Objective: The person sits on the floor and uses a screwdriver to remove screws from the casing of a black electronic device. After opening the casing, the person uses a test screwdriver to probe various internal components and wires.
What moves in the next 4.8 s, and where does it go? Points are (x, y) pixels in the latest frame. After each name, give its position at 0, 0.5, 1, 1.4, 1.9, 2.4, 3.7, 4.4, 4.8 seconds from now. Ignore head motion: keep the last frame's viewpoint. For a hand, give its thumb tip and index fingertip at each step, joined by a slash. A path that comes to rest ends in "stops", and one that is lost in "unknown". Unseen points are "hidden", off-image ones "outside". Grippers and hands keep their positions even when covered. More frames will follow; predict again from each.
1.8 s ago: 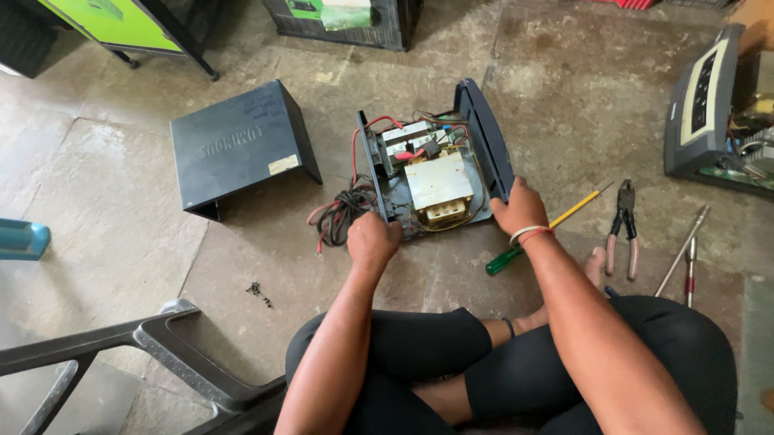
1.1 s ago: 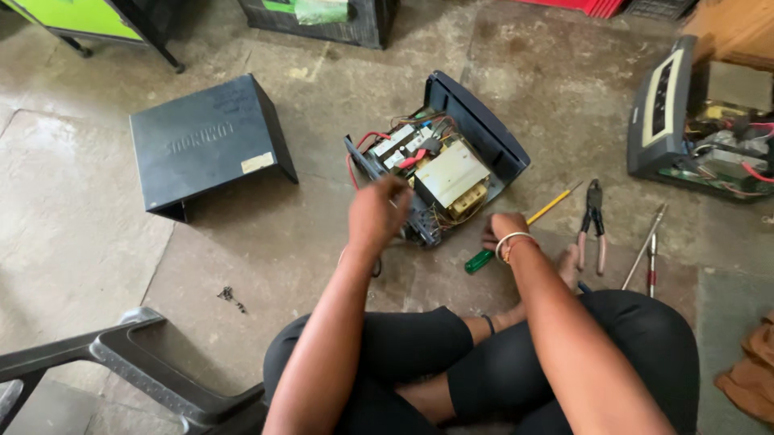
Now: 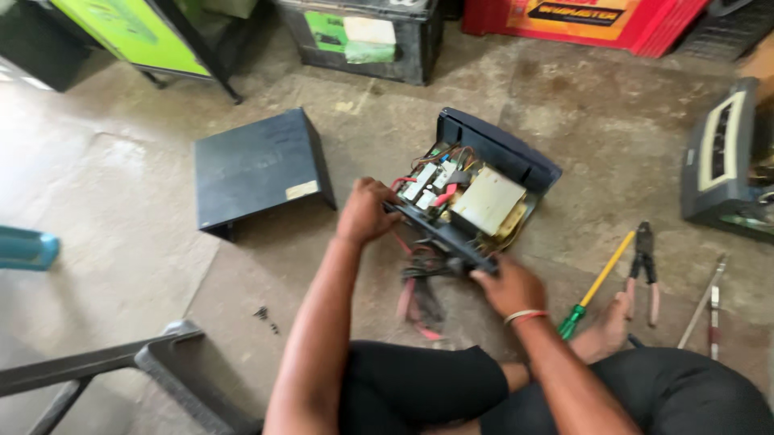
open black inverter chassis with transformer: (474, 193) (453, 210) (486, 217) (473, 204) (463, 189) (466, 200) (463, 217) (457, 221) (457, 221)
yellow screwdriver with green handle: (600, 280) (600, 280) (600, 280) (600, 280) (600, 280) (600, 280) (552, 304) (559, 250) (549, 246)
left hand: (399, 218)/(397, 205) (464, 274)/(445, 270) (427, 222)/(425, 204) (408, 204)/(388, 195) (415, 226)/(393, 231) (420, 243)/(396, 224) (424, 266)/(402, 258) (461, 266)/(480, 242) (483, 258)/(485, 245)
right hand: (473, 272)/(495, 256) (528, 230)/(529, 247) (504, 229)/(555, 213) (494, 258)/(529, 226) (520, 223)/(526, 179) (521, 239)/(526, 247) (508, 306)/(505, 305) (566, 224)/(565, 194) (523, 244)/(528, 213)

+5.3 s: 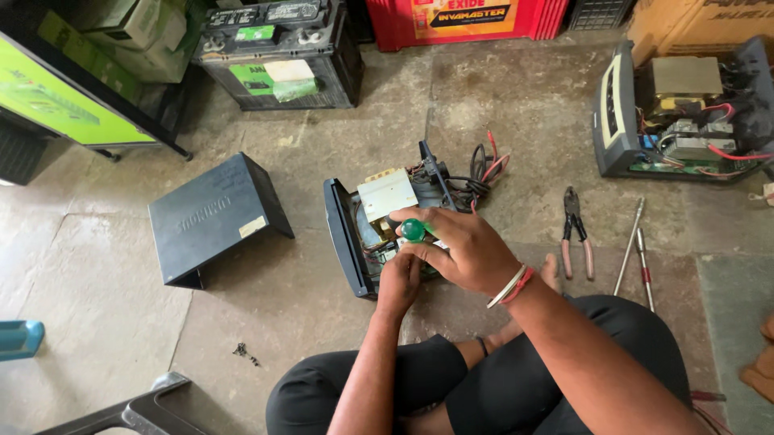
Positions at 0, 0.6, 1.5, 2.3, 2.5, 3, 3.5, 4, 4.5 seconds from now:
right hand: (406, 247)/(398, 213) (405, 229)/(399, 186) (383, 246)/(383, 209) (402, 198)/(392, 215) (405, 184)/(410, 217) (415, 171)/(416, 206) (406, 181)/(419, 215) stops

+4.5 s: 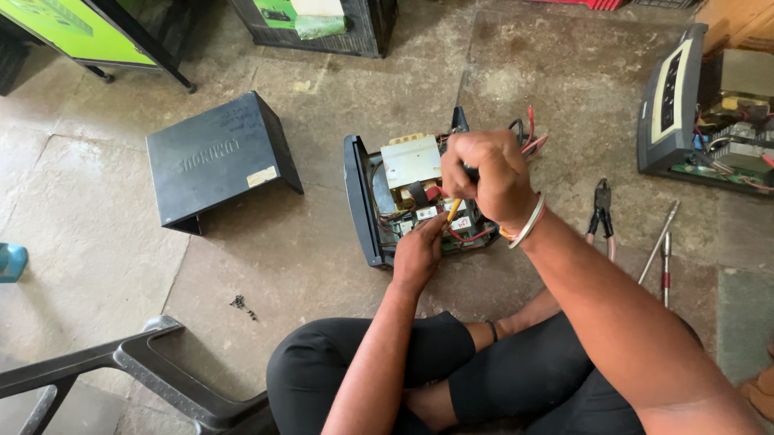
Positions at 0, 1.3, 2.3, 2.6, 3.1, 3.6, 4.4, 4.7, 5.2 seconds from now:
yellow screwdriver with green handle: (457, 203) hidden hidden (441, 206) (455, 189) (449, 193) (453, 195) (451, 193) (458, 190)
left hand: (440, 231)/(447, 214) (471, 155)/(481, 165) (462, 147)/(469, 142) (423, 175)/(434, 149) (452, 214)/(454, 199) stops
right hand: (464, 145)/(472, 183) (464, 153)/(455, 172) (460, 150)/(458, 161) (471, 142)/(445, 161) (474, 138)/(463, 180) (467, 161)/(449, 167) (467, 155)/(448, 187) (474, 149)/(459, 145) (514, 143)/(459, 152)

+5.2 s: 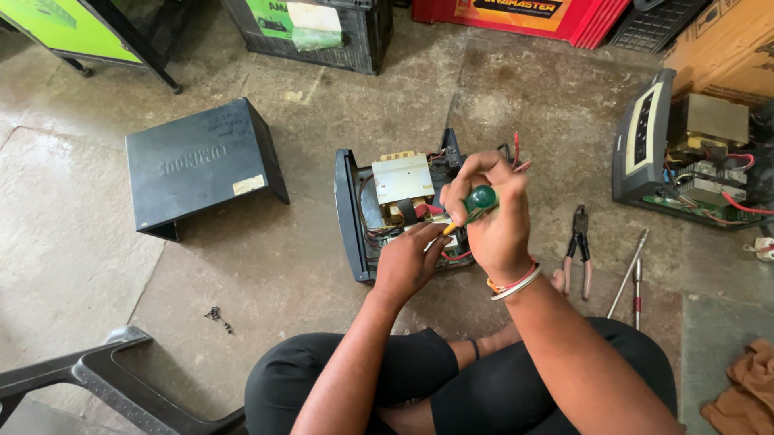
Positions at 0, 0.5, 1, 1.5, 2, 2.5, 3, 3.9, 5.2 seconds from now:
yellow screwdriver with green handle: (462, 217) (460, 213) (456, 215) (452, 215) (447, 208) (451, 216) (449, 210) (453, 213) (451, 206)
right hand: (519, 177)/(463, 180) (512, 173)/(469, 174) (495, 181)/(454, 177) (495, 178)/(448, 185) (482, 184)/(443, 181) (436, 224)/(443, 213) (440, 223)/(440, 201) (438, 221)/(439, 204) (449, 213)/(442, 192)

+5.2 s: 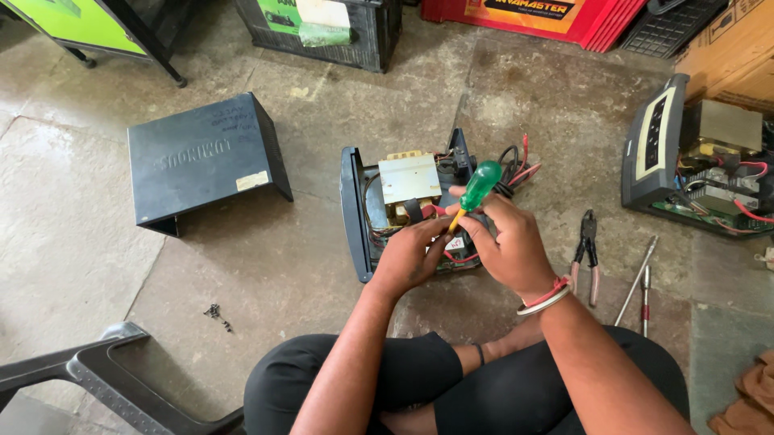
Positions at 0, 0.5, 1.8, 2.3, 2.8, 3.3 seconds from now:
left hand: (448, 240)/(452, 219) (456, 238)/(454, 215) (459, 237)/(450, 217) (459, 238)/(446, 227) (454, 239)/(445, 229) (433, 246)/(441, 236)
right hand: (462, 216)/(455, 195) (456, 223)/(456, 198) (453, 228)/(453, 208) (451, 229)/(450, 208) (456, 222)/(454, 202) (468, 214)/(461, 184)

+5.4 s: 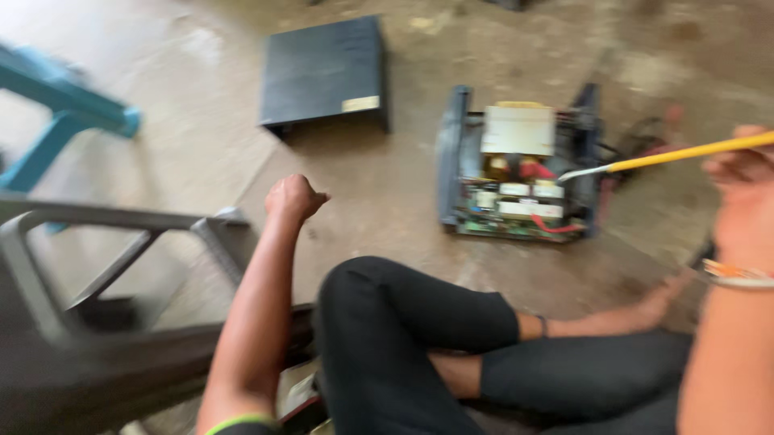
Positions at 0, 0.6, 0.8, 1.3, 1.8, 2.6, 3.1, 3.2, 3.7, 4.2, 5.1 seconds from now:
yellow screwdriver with green handle: hidden outside outside outside outside (762, 119) (625, 120) (605, 128) (588, 133) (585, 132) (590, 110)
left hand: (330, 199)/(312, 201) (542, 227)/(543, 217) (540, 234)/(535, 226) (547, 243)/(542, 239) (549, 235)/(548, 232) (536, 222)/(540, 212) (545, 166)/(563, 146) (547, 171)/(559, 155) (547, 174)/(553, 166) stops

